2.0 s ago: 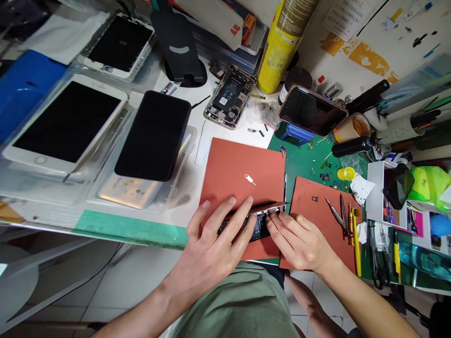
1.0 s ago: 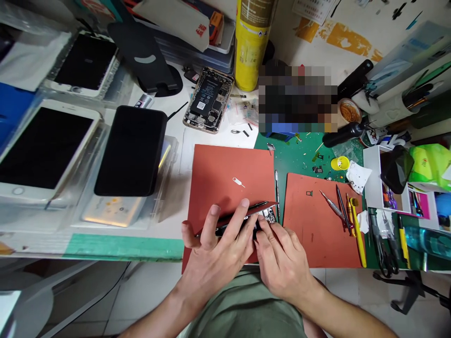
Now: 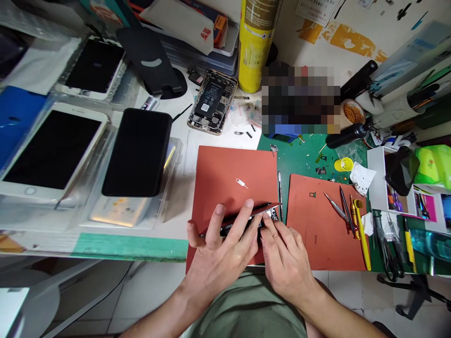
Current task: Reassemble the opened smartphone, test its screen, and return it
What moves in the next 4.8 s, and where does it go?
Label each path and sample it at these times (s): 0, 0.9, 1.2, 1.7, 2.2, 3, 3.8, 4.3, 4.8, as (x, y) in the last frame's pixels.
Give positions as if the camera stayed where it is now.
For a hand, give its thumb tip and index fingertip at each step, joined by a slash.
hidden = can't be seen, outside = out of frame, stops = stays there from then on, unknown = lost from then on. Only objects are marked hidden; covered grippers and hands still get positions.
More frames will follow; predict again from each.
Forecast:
right hand: (271, 247)/(259, 228) (271, 256)/(263, 242) (265, 254)/(261, 245) (260, 251)/(257, 238) (262, 254)/(255, 238) (261, 254)/(255, 238) (263, 251)/(256, 232) (332, 237)/(330, 234) (346, 215)/(337, 210)

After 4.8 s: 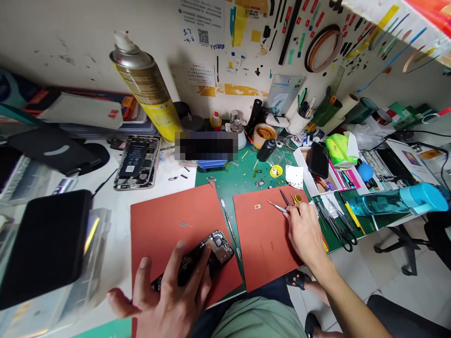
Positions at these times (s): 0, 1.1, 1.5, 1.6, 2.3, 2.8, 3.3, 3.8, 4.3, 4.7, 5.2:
silver screwdriver with red cap: (282, 209) (296, 205) (263, 181) (262, 181) (259, 231) (241, 261) (239, 262) (238, 268) (236, 270) stops
left hand: (205, 270)/(209, 255) (207, 270)/(210, 250) (210, 268)/(210, 249) (209, 267)/(210, 250) (221, 272)/(211, 247) (219, 269)/(209, 248) (215, 270)/(209, 248) stops
right hand: (289, 214)/(285, 212) (290, 202)/(296, 199) (260, 178)/(268, 172) (258, 177)/(266, 172) (260, 223)/(268, 211) (242, 258)/(251, 241) (240, 261)/(247, 243) (236, 268)/(245, 250) (234, 271)/(241, 253) stops

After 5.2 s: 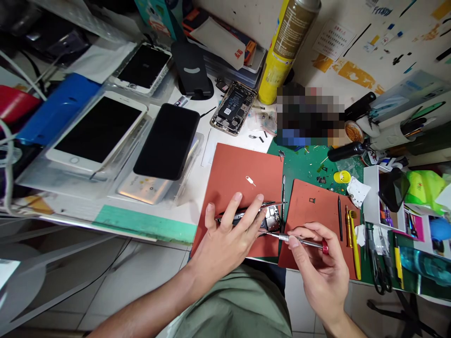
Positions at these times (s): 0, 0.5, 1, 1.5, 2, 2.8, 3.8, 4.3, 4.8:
silver screwdriver with red cap: (298, 240) (310, 228) (300, 214) (297, 213) (291, 213) (290, 211) (293, 212) (353, 190) (331, 177)
right hand: (294, 241)/(304, 229) (305, 232)/(322, 217) (299, 217)/(303, 205) (294, 214)/(294, 204) (285, 212)/(281, 208) (284, 210)/(278, 209) (282, 209)/(282, 209) (346, 187)/(360, 187) (328, 173)/(338, 172)

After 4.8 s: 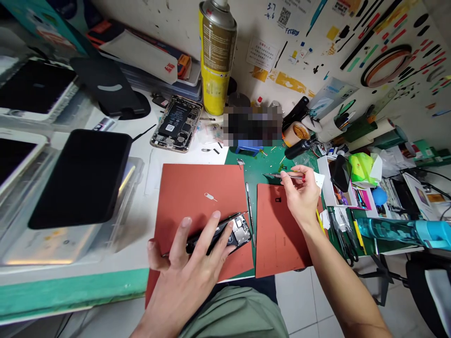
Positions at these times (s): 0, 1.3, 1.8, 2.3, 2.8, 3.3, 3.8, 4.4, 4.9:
silver screwdriver with red cap: (288, 177) (253, 242) (266, 251) (265, 257) (264, 257) (264, 256) (263, 256) (263, 255) (265, 248)
right hand: (284, 174)/(292, 170) (254, 231)/(262, 231) (262, 246)/(275, 238) (258, 257)/(270, 248) (258, 256)/(269, 246) (258, 256)/(268, 246) (257, 256)/(268, 246) (257, 258)/(267, 243) (261, 248)/(269, 237)

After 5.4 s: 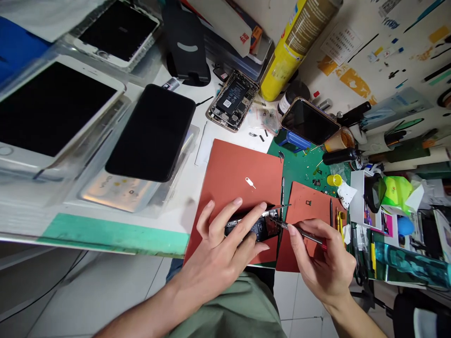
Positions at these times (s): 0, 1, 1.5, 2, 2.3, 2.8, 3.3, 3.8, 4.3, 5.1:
silver screwdriver with red cap: (297, 231) (296, 227) (296, 224) (292, 223) stops
left hand: (266, 245)/(254, 239) (270, 248)/(265, 223) (267, 240)/(263, 230) (266, 244)/(260, 228) (268, 247)/(258, 230) (270, 249)/(257, 235) (270, 248)/(258, 234) (266, 245)/(256, 236) (263, 245)/(257, 231) (266, 241)/(258, 231)
right hand: (295, 229)/(302, 225) (291, 224)/(292, 221) (289, 222)/(288, 218) (288, 224)/(285, 219) (284, 220)/(284, 216) (283, 225)/(281, 223) (284, 223)/(282, 223) (286, 223)/(280, 221) (293, 232)/(277, 223) (286, 222)/(281, 224)

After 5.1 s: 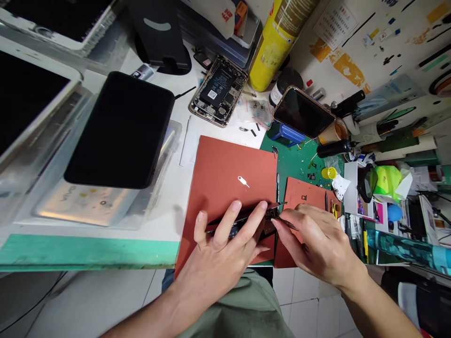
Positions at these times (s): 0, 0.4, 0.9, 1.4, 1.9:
silver screwdriver with red cap: (288, 223) (285, 224) (304, 221) (303, 217) (296, 217)
left hand: (263, 241)/(254, 232) (260, 243)/(253, 234) (265, 242)/(261, 223) (265, 243)/(263, 222) (266, 243)/(259, 225)
right hand: (283, 223)/(278, 226) (281, 223)/(278, 228) (297, 216)/(300, 219) (293, 211)/(297, 213) (289, 217)/(288, 217)

